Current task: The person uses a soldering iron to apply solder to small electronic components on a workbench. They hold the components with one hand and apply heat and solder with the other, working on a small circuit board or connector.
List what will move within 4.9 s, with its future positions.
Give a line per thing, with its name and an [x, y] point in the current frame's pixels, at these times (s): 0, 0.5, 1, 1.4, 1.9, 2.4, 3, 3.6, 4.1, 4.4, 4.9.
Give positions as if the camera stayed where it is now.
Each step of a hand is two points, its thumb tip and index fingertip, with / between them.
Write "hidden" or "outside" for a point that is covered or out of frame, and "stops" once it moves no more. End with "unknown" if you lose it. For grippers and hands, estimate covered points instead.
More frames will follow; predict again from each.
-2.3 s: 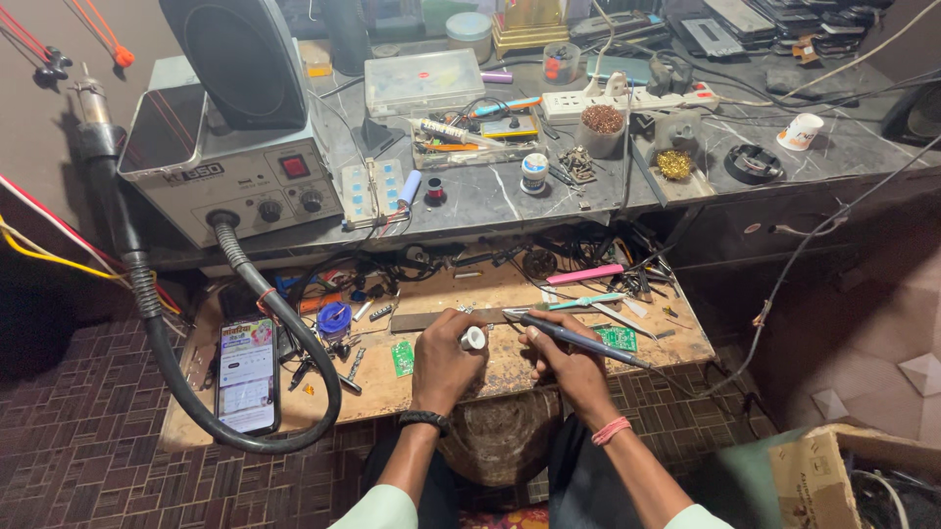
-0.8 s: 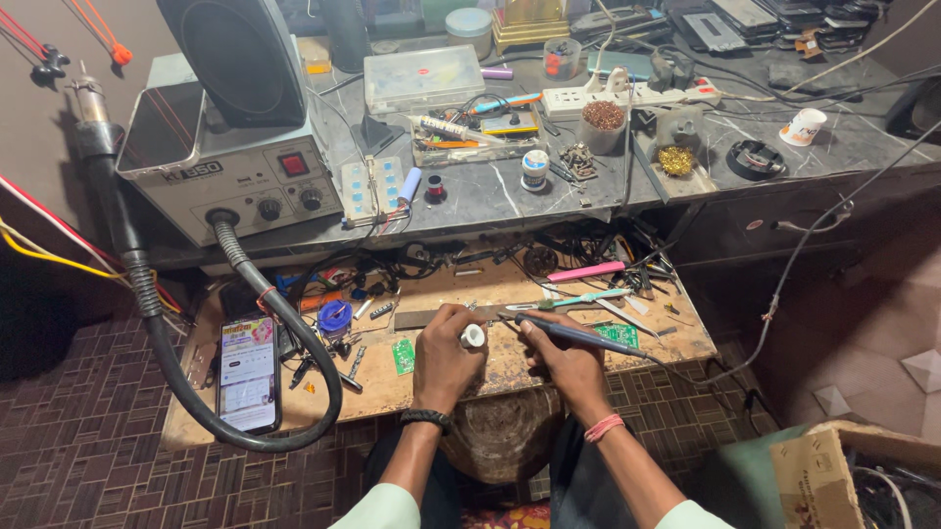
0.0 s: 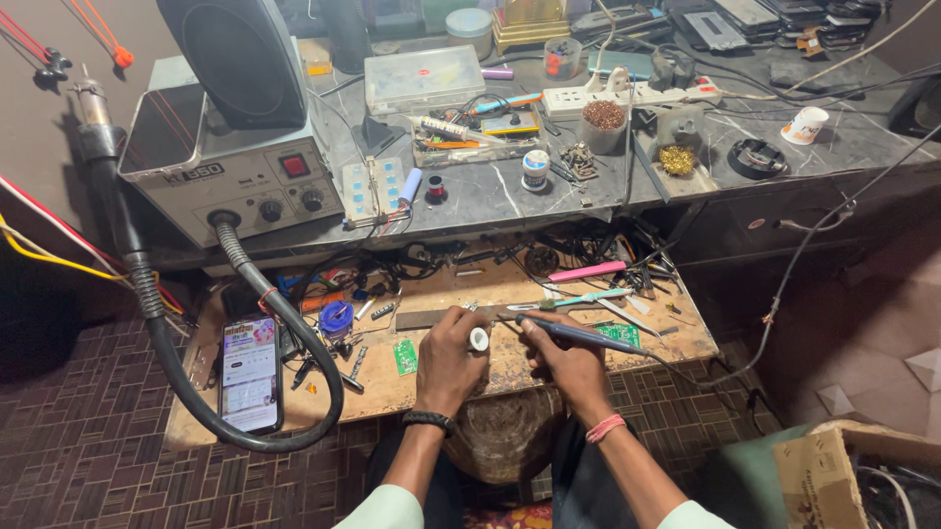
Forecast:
blue-grey soldering iron: [573, 334] [573, 333] [572, 336] [570, 335] [567, 334] [574, 332] [571, 334] [572, 330] [580, 329] [590, 318] [593, 322]
right hand: [526, 327]/[526, 317] [525, 327]/[524, 318] [523, 332]/[523, 319] [524, 330]/[524, 317] [521, 328]/[521, 315] [525, 323]/[527, 310] [523, 327]/[523, 315] [522, 325]/[522, 314] [530, 318]/[531, 306] [545, 305]/[543, 321] [538, 309]/[540, 311]

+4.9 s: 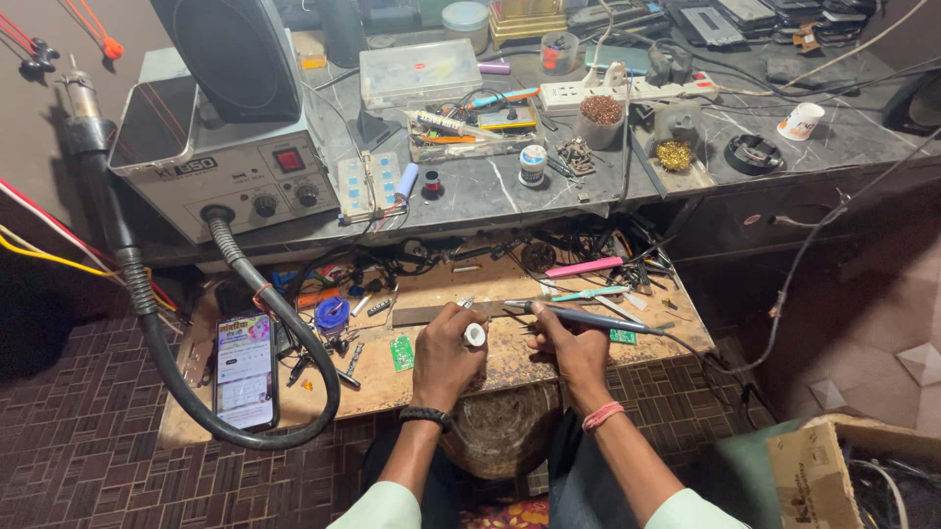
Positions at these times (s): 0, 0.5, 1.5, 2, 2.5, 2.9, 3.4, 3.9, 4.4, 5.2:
blue-grey soldering iron: [591, 319] [578, 331] [573, 332] [572, 331] [574, 329] [574, 333] [577, 331] stops
white solder wire spool: [473, 335] [474, 335] [473, 335] [473, 334] [471, 335] [471, 334] [472, 335] [473, 344] [467, 346] [447, 340]
right hand: [536, 306]/[538, 308] [530, 318]/[531, 305] [522, 321]/[522, 313] [525, 320]/[524, 318] [528, 317]/[528, 318] [526, 320]/[527, 316] [530, 317]/[530, 315] [535, 315]/[535, 316] stops

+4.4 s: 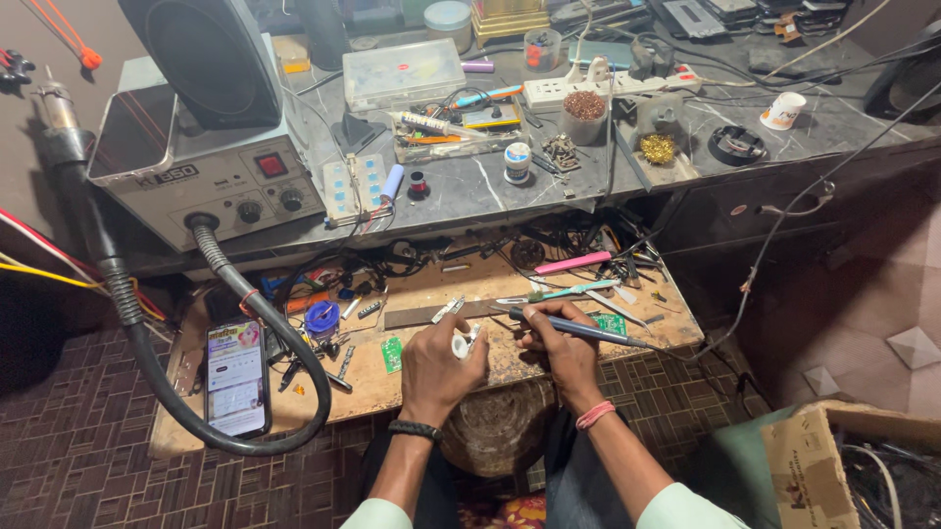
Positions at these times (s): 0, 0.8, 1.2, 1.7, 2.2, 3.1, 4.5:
white solder wire spool: [460, 345] [440, 340] [423, 337] [456, 345] [432, 329] [390, 298] [386, 292]
small white circuit strip: [473, 334] [471, 329] [471, 329] [469, 333] [451, 305] stops
left hand: [480, 336]/[463, 333] [468, 323]/[463, 321] [452, 320]/[451, 319] [477, 334]/[467, 330] [445, 313]/[442, 311] [398, 294]/[391, 293] [417, 287]/[417, 294]

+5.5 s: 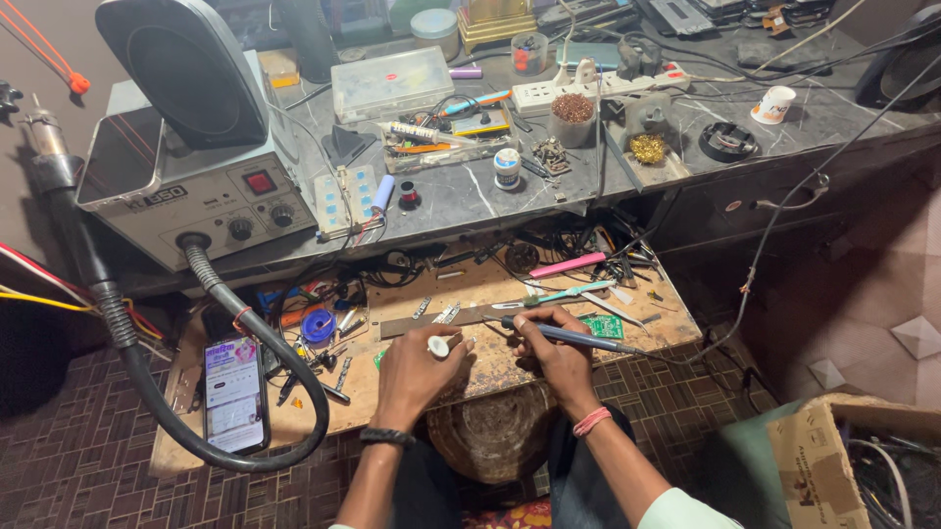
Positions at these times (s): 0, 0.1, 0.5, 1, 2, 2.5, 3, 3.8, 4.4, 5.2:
white solder wire spool: [438, 347] [443, 342] [392, 314] [444, 351] [444, 347] [446, 342] [463, 357] [471, 370] [468, 359] [461, 351]
left hand: [468, 346]/[456, 337] [467, 343]/[459, 335] [411, 304]/[395, 288] [467, 348]/[464, 341] [459, 340]/[441, 322] [458, 344]/[439, 322] [471, 360]/[459, 329] [473, 378]/[465, 354] [469, 372]/[471, 342] [465, 362]/[467, 330]
right hand: [518, 320]/[519, 318] [518, 320]/[519, 319] [519, 320]/[519, 321] [520, 319]/[511, 309] [514, 326]/[516, 325] [524, 316]/[516, 303] [498, 356]/[501, 308] [495, 357]/[496, 320] [496, 347]/[496, 320] [497, 348]/[496, 322]

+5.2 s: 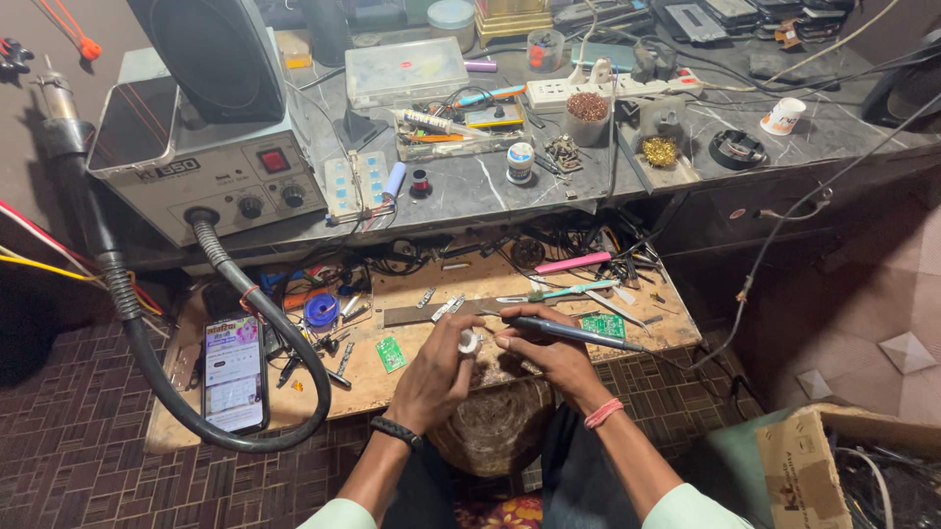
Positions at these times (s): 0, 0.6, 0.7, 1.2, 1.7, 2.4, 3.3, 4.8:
white solder wire spool: [468, 342] [462, 339] [463, 339] [480, 328] [481, 326] [482, 323] [469, 333] [458, 336]
left hand: [470, 353]/[475, 321] [464, 346]/[464, 325] [476, 352]/[473, 324] [480, 348]/[477, 309] [468, 342]/[483, 317] [480, 340]/[476, 311] [469, 348]/[465, 325] [471, 337]/[455, 322]
right hand: [503, 341]/[503, 315] [504, 335]/[506, 309] [507, 332]/[508, 308] [509, 325]/[515, 302] [508, 330]/[511, 305] [507, 330]/[510, 305] [505, 342]/[505, 316] [521, 322]/[511, 310]

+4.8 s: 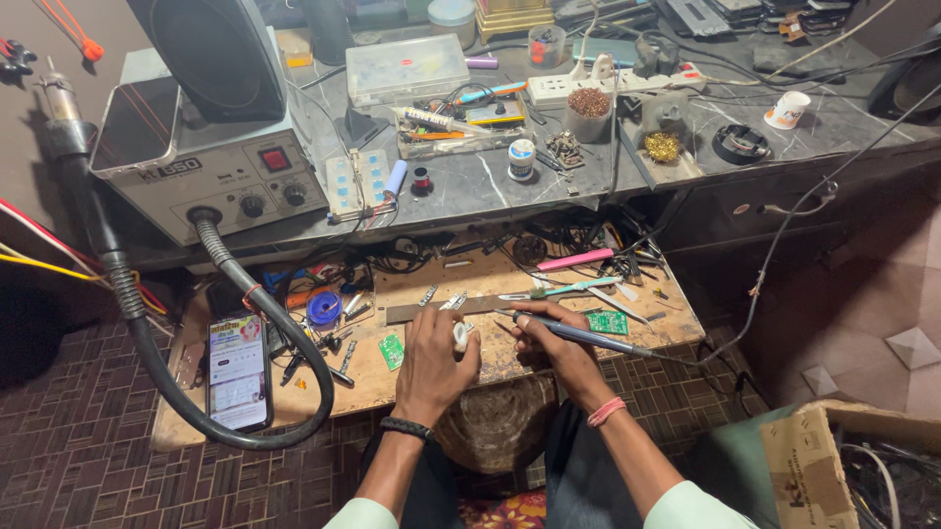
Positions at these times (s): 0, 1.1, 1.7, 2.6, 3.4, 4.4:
right hand: [523, 320]/[513, 308] [519, 329]/[514, 323] [522, 323]/[522, 318] [518, 324]/[519, 320] stops

